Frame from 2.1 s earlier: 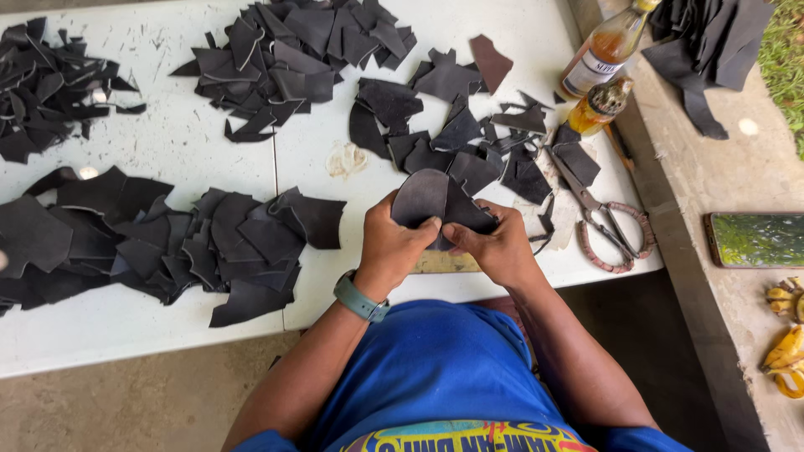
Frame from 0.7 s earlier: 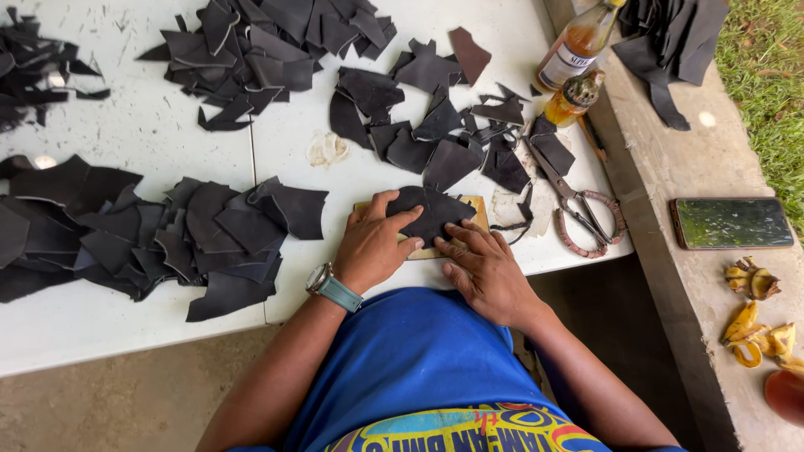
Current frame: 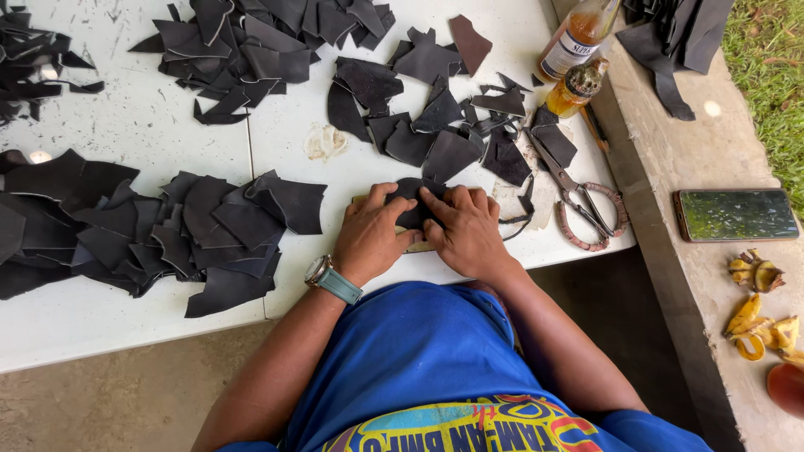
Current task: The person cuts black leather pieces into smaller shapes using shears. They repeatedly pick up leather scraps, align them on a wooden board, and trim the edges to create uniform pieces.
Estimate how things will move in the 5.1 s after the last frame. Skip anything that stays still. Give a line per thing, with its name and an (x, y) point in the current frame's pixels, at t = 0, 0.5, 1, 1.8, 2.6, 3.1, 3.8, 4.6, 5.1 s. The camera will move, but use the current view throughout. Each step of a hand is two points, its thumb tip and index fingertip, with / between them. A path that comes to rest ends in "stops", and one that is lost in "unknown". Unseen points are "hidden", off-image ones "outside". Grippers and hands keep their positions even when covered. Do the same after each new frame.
black leather piece with a center seam: (418, 205) (431, 208) (428, 210) (443, 227) (444, 237) (444, 237) (444, 237) (444, 237) (423, 238)
small glass jar of amber glue: (569, 95) (569, 95) (569, 95) (569, 95) (566, 93) (521, 159) (530, 171) (572, 94) (582, 99)
dark glue-crusted jar lid: (584, 79) (584, 79) (584, 79) (584, 79) (585, 81) (716, 109) (691, 124) stops
left hand: (419, 238)/(411, 203) (420, 235)/(412, 203) (420, 236)/(401, 185) (439, 213)/(437, 190) (488, 181)/(482, 152) (536, 198)/(528, 143) (528, 210)/(517, 124) (400, 194)/(393, 162) (418, 229)/(406, 211)
right hand: (430, 226)/(426, 192) (451, 260)/(446, 237) (442, 265)/(436, 244) (458, 216)/(455, 213) (559, 95)/(598, 67) (659, 125)/(690, 94) (515, 216)/(538, 142) (551, 111)/(600, 77) (590, 216)/(606, 190)

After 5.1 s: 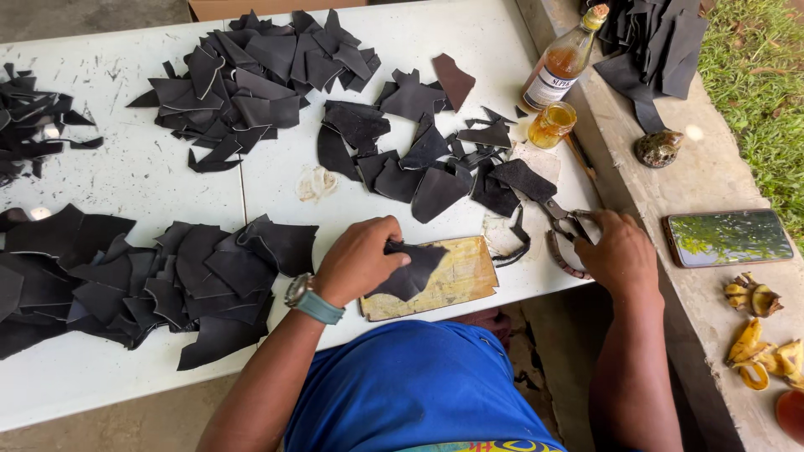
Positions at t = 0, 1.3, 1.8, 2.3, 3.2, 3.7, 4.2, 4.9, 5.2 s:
black leather piece with a center seam: (410, 269) (387, 144) (410, 137) (426, 165) (303, 211) (273, 196) (274, 238) (227, 220) (264, 237)
shears with wrapped handles: (559, 217) (458, 232) (451, 229) (459, 227) (561, 202) (565, 202) (562, 202) stops
flared black leather scrap: (288, 246) (288, 246) (288, 246) (288, 246) (288, 246) (288, 246) (288, 246) (285, 236) (337, 206)
left hand: (407, 258)/(395, 241) (408, 182)/(394, 128) (427, 172)/(412, 117) (439, 199)/(427, 147) (307, 218)/(293, 183) (271, 199)/(253, 167) (267, 243)/(255, 215) (218, 220)/(211, 197) (253, 239)/(255, 214)
right hand: (578, 238)/(592, 211) (434, 260)/(440, 263) (426, 245)/(431, 266) (431, 243)/(433, 262) (540, 230)/(565, 214) (565, 228)/(584, 206) (563, 228)/(587, 205) (319, 235)/(322, 200) (376, 208)/(377, 185)

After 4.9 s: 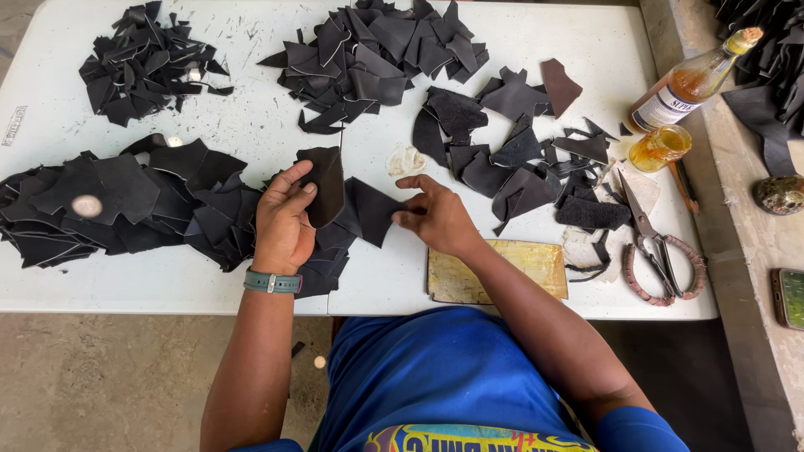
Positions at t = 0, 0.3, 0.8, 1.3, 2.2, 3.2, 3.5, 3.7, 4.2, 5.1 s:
black leather piece with a center seam: (322, 186) (350, 207) (358, 225) (363, 217) (348, 218) stops
flared black leather scrap: (371, 210) (423, 191) (438, 213) hidden hidden hidden hidden hidden hidden hidden
rounded black leather piece: (523, 195) (523, 195) (523, 195) (523, 195) (523, 193) (469, 186) (483, 194) (497, 219) (495, 220) (478, 214)
tapered dark leather scrap: (518, 146) (518, 146) (518, 146) (518, 146) (518, 146) (518, 146) (513, 144) (509, 152) (586, 117) hidden
left hand: (313, 185)/(310, 164) (338, 207)/(345, 186) (349, 197)/(343, 177) (358, 221)/(353, 193) (497, 253)/(499, 233) (461, 193)/(456, 180) (473, 197)/(472, 172) (487, 212)/(492, 174) (478, 218)/(489, 172) (473, 203)/(468, 188)
right hand: (397, 216)/(405, 185) (454, 202)/(458, 180) (469, 210)/(476, 176) (386, 244)/(388, 215) (538, 191)/(545, 175) (517, 188)/(527, 175) (505, 155)/(512, 144) (495, 163)/(508, 147) (630, 102)/(620, 109) (562, 149)/(619, 117)

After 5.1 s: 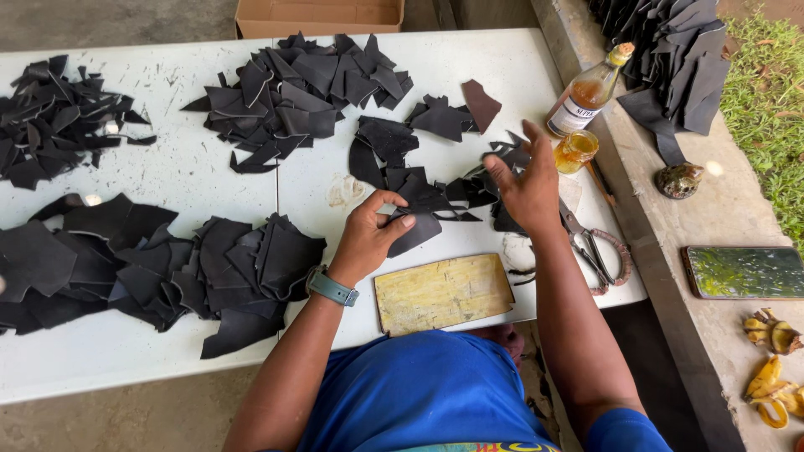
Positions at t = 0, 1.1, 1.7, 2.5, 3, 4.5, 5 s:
rounded black leather piece: (417, 231) (395, 224) (405, 234) (453, 275) stops
notched black leather piece: hidden (428, 229) (443, 238) (449, 273) (461, 283) (419, 272) (419, 272)
left hand: (412, 221)/(406, 206) (392, 229)/(399, 221) (389, 229)/(407, 237) (404, 278)/(385, 249) (437, 276)/(464, 265) (391, 263)/(392, 240) (367, 248)/(360, 214)
right hand: (486, 160)/(529, 126) (441, 232)/(432, 220) (456, 240)/(446, 228) (476, 311)/(480, 266) (481, 312)/(486, 252) (481, 298)/(487, 261) (498, 289)/(493, 261)

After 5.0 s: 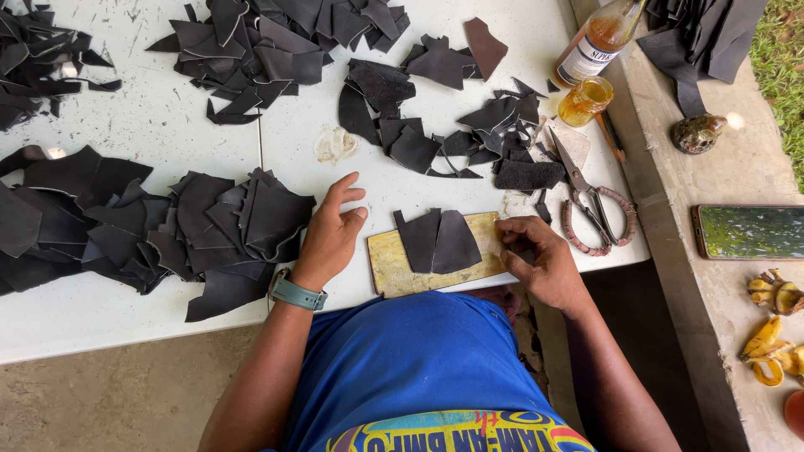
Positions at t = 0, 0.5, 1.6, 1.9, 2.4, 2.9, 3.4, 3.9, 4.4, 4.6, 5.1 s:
rounded black leather piece: (455, 241) (455, 241) (475, 205) (475, 214) (476, 198) (468, 217) (462, 216) (460, 215) (461, 225) stops
notched black leather piece: (418, 237) (418, 237) (432, 197) (439, 203) (427, 191) (421, 218) (419, 214) (419, 212) (422, 222) stops
left hand: (364, 211)/(356, 174) (392, 228)/(376, 197) (432, 230)/(437, 213) (437, 237)/(446, 216) (438, 224)/(435, 198) (440, 218)/(442, 205) (428, 200)/(435, 185) (435, 207)/(436, 192) (438, 196)/(444, 193) (440, 195)/(442, 194) (441, 198)/(438, 201)
right hand: (503, 257)/(499, 227) (491, 247)/(497, 227) (454, 240)/(461, 192) (469, 246)/(454, 201) (450, 234)/(458, 185) (452, 239)/(458, 205) (453, 213)/(460, 200) (447, 216)/(456, 194) (463, 202)/(463, 196) (461, 203)/(461, 194) (460, 199)/(456, 193)

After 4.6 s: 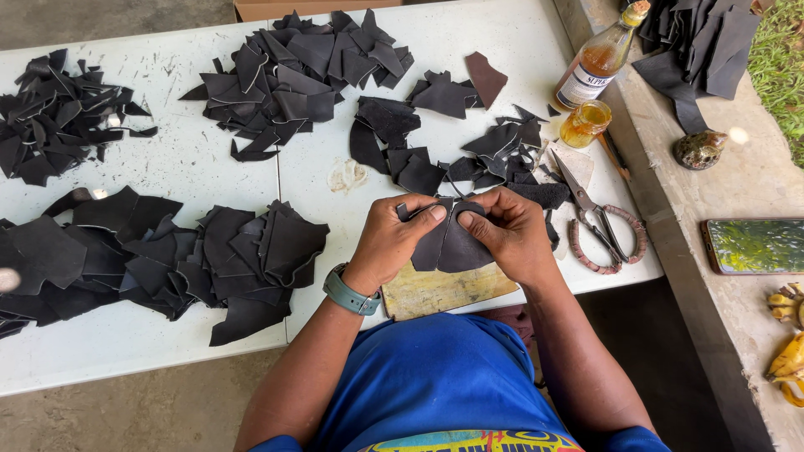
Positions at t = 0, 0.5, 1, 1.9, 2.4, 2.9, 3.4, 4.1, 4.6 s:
rounded black leather piece: (464, 237) (462, 241) (463, 245) (481, 234) (486, 251) (486, 250) (481, 240) (464, 234) (465, 234)
notched black leather piece: (427, 235) (430, 238) (427, 244) (439, 235) (444, 249) (444, 248) (443, 240) stops
left hand: (443, 211)/(446, 211) (444, 215)/(443, 218) (441, 232)/(442, 213) (448, 244)/(435, 204) (451, 257)/(445, 221) (454, 252)/(442, 223) (457, 248)/(447, 229) (438, 279)/(434, 247) (438, 276)/(435, 242)
right hand: (465, 218)/(465, 210) (463, 215)/(459, 209) (459, 233)/(458, 222) (471, 241)/(479, 217) (473, 256)/(465, 227) (475, 254)/(467, 223) (467, 251)/(471, 236) (450, 267)/(452, 235) (454, 279)/(447, 245)

